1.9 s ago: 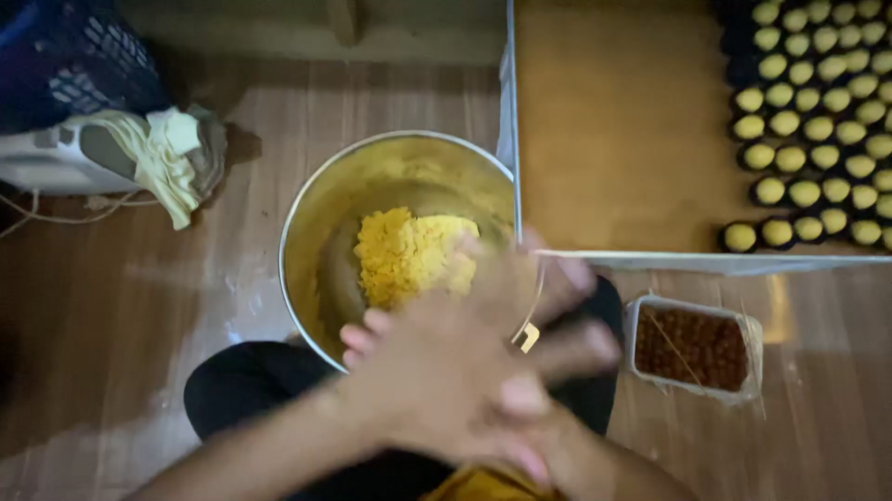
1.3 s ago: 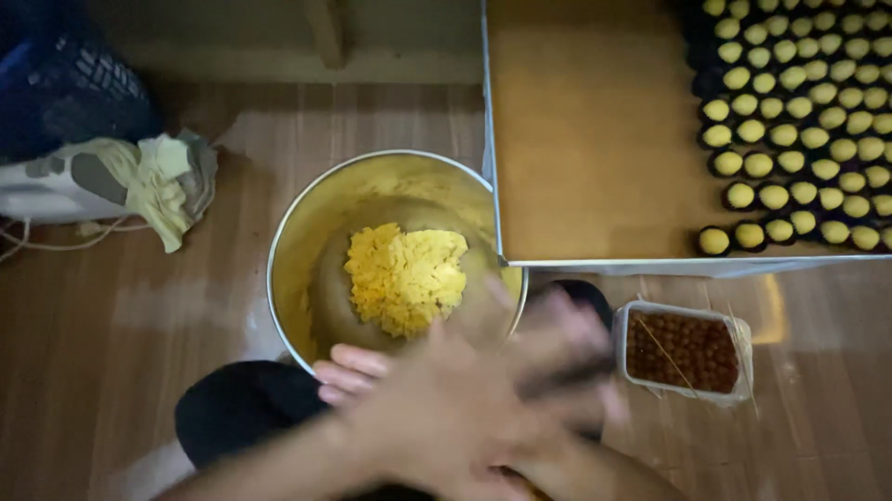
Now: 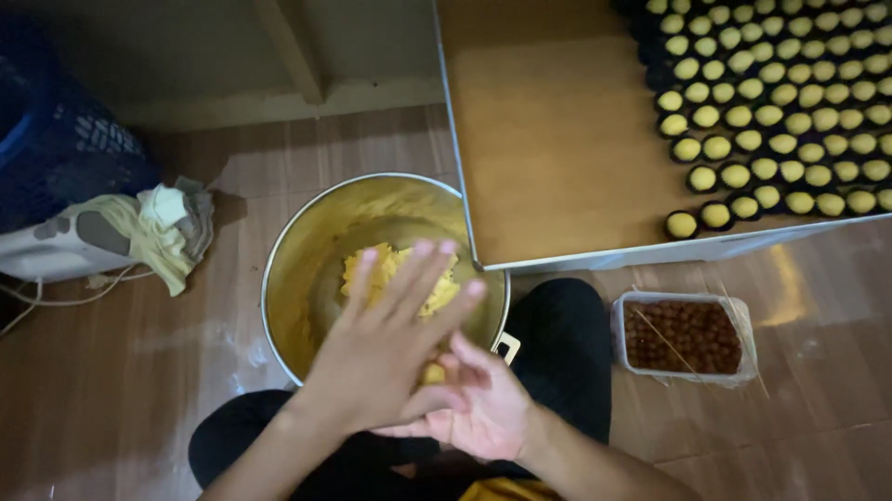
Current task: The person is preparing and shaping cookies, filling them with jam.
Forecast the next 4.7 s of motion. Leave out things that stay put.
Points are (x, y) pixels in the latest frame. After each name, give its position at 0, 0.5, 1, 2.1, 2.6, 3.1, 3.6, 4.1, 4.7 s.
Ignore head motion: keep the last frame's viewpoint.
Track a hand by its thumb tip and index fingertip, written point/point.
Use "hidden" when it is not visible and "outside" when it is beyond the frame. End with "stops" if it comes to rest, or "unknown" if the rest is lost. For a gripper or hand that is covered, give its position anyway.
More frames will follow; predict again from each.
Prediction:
yellow dough ball: (433, 373) (733, 54) (684, 50) (657, 73) stops
left hand: (472, 430)/(488, 313) (341, 360)/(328, 273) (336, 357)/(319, 285) (334, 348)/(318, 283) (320, 337)/(307, 281) (308, 333)/(292, 275) (285, 321)/(268, 280) (315, 358)/(297, 270) (260, 410)/(269, 281)
right hand: (476, 333)/(397, 331) (690, 76)/(687, 51) (671, 75)/(661, 53) (673, 72)/(655, 52) (577, 216)/(553, 191) (349, 390)/(331, 371) (659, 368)/(641, 358) (693, 334)/(686, 313) (529, 362)/(513, 350)

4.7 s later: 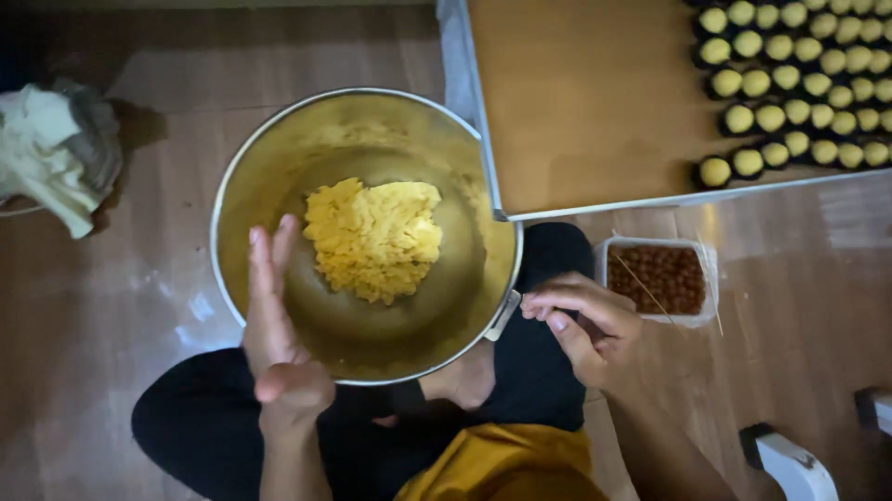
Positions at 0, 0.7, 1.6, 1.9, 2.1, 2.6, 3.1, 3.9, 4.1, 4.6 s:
piece of yellow dough: hidden hidden hidden hidden hidden hidden hidden (379, 255) (382, 284) (357, 255)
left hand: (266, 393)/(247, 229) (235, 417)/(214, 235) (221, 423)/(207, 238) (219, 408)/(210, 235) (208, 405)/(192, 238) (152, 414)/(168, 248) (143, 397)/(170, 241) (379, 310)/(318, 234) (396, 294)/(378, 245) (346, 261)/(355, 228)
right hand: (551, 313)/(534, 301) (508, 295)/(487, 282) (444, 265)/(425, 250) (411, 265)/(389, 245) (346, 252)/(330, 236) (329, 242)/(332, 239) (324, 236)/(332, 232) (387, 256)/(371, 249) (400, 263)/(382, 261) (405, 260)/(382, 253)

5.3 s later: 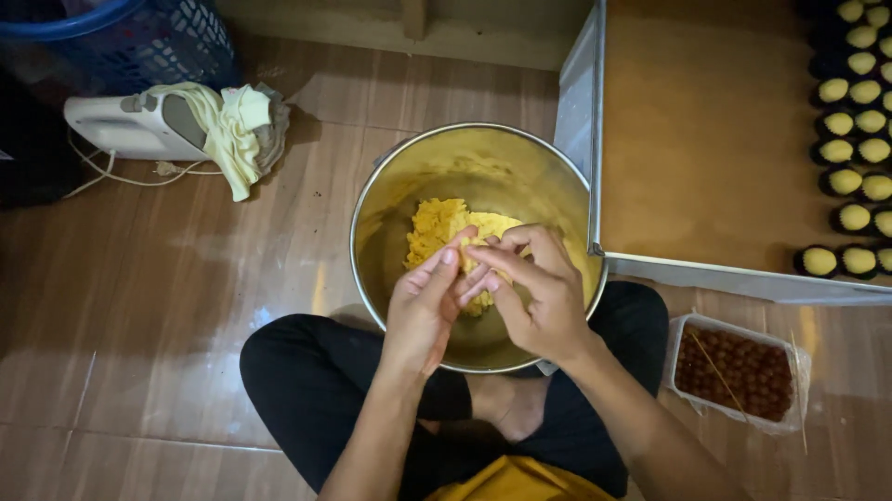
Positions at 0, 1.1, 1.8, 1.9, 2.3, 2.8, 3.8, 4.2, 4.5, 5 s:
piece of yellow dough: (467, 256) hidden hidden hidden hidden hidden (474, 249) (498, 270) (518, 281) (537, 319)
left hand: (450, 255)/(473, 232) (352, 240)/(394, 243) (305, 239)/(377, 228) (306, 238)/(376, 227) (311, 236)/(378, 229) (310, 244)/(379, 229) (464, 247)/(474, 228) (480, 264)/(500, 248) (497, 281)/(523, 267) (533, 322)/(525, 249)
right hand: (496, 275)/(481, 250) (476, 254)/(458, 245) (433, 270)/(442, 294) (427, 248)/(436, 275) (413, 284)/(429, 295) (421, 274)/(418, 271) (554, 273)/(513, 239) (533, 288)/(511, 264) (521, 290)/(525, 255) (563, 237)/(488, 226)

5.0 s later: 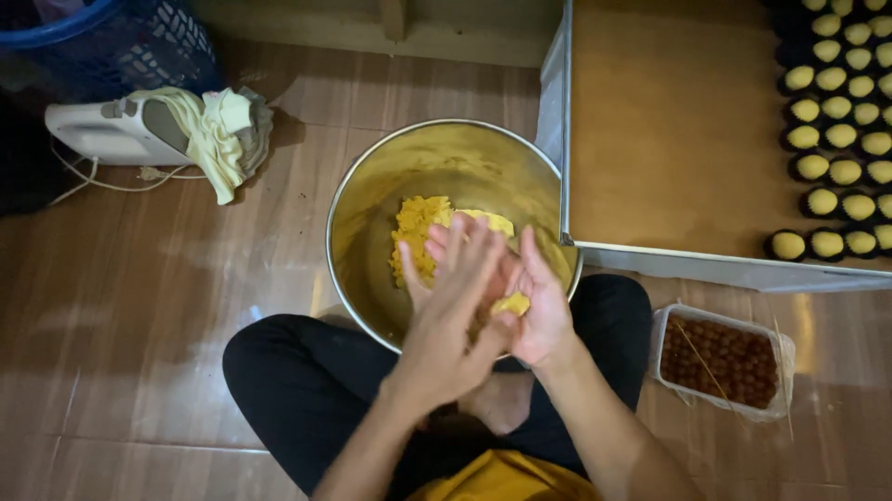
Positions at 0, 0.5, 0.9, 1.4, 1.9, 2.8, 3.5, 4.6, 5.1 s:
piece of yellow dough: (511, 305) hidden hidden hidden hidden (405, 218) (455, 245) (498, 270) (474, 266)
left hand: (505, 307)/(495, 235) (285, 247)/(341, 167) (203, 291)/(274, 196) (193, 278)/(274, 196) (195, 272)/(284, 198) (245, 247)/(304, 190) (458, 262)/(445, 224) (502, 295)/(488, 256) (491, 289)/(477, 249)
right hand: (534, 223)/(461, 215) (412, 250)/(406, 241) (411, 216)/(415, 215) (424, 199)/(427, 199) (410, 209)/(418, 211) (403, 197)/(394, 199) (484, 253)/(465, 236) (521, 199)/(443, 198) (504, 243)/(458, 193)

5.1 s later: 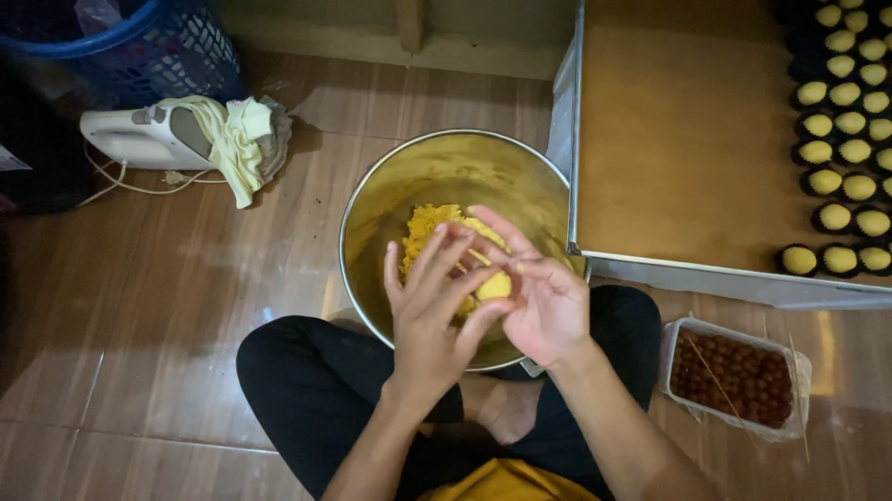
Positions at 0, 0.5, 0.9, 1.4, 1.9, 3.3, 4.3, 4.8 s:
piece of yellow dough: (492, 285) (495, 279) (516, 294) (511, 299) (506, 304) (471, 296) stops
left hand: (508, 308)/(495, 269) (490, 299)/(491, 274) (512, 309)/(503, 252) (577, 360)/(573, 262) (484, 286)/(469, 219) (467, 314)/(469, 278) (423, 299)/(433, 260) (482, 314)/(479, 277)
right hand: (522, 263)/(478, 214) (511, 289)/(498, 210) (555, 233)/(477, 221) (572, 298)/(506, 227) (555, 236)/(457, 238) (485, 290)/(461, 272) (493, 294)/(470, 272) (492, 293)/(474, 259)

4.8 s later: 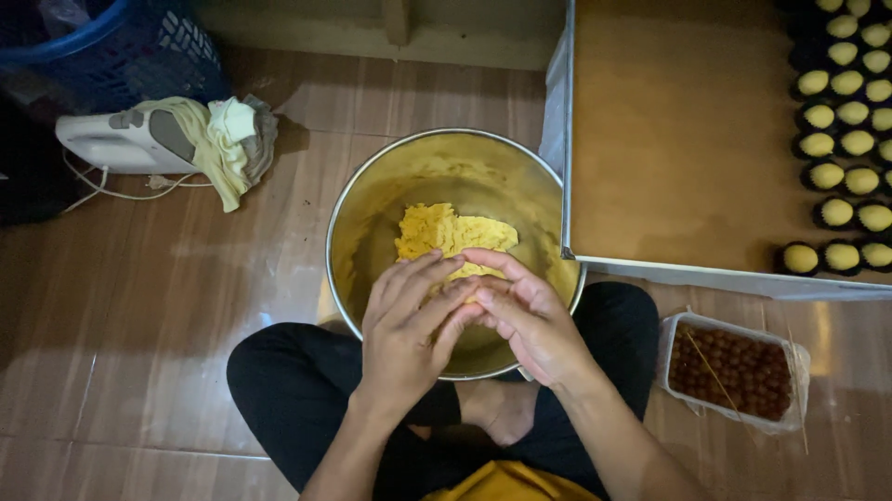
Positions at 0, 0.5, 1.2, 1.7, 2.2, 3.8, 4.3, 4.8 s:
piece of yellow dough: (471, 296) (446, 282) (447, 287) (449, 283) (446, 268) hidden hidden hidden
left hand: (476, 313)/(471, 276) (456, 304)/(443, 259) (443, 299)/(446, 255) (449, 299)/(454, 254) (445, 283)/(449, 249) unknown
right hand: (486, 291)/(467, 256) (490, 303)/(482, 248) (480, 313)/(485, 257) (476, 308)/(466, 277) (480, 286)/(460, 259) unknown

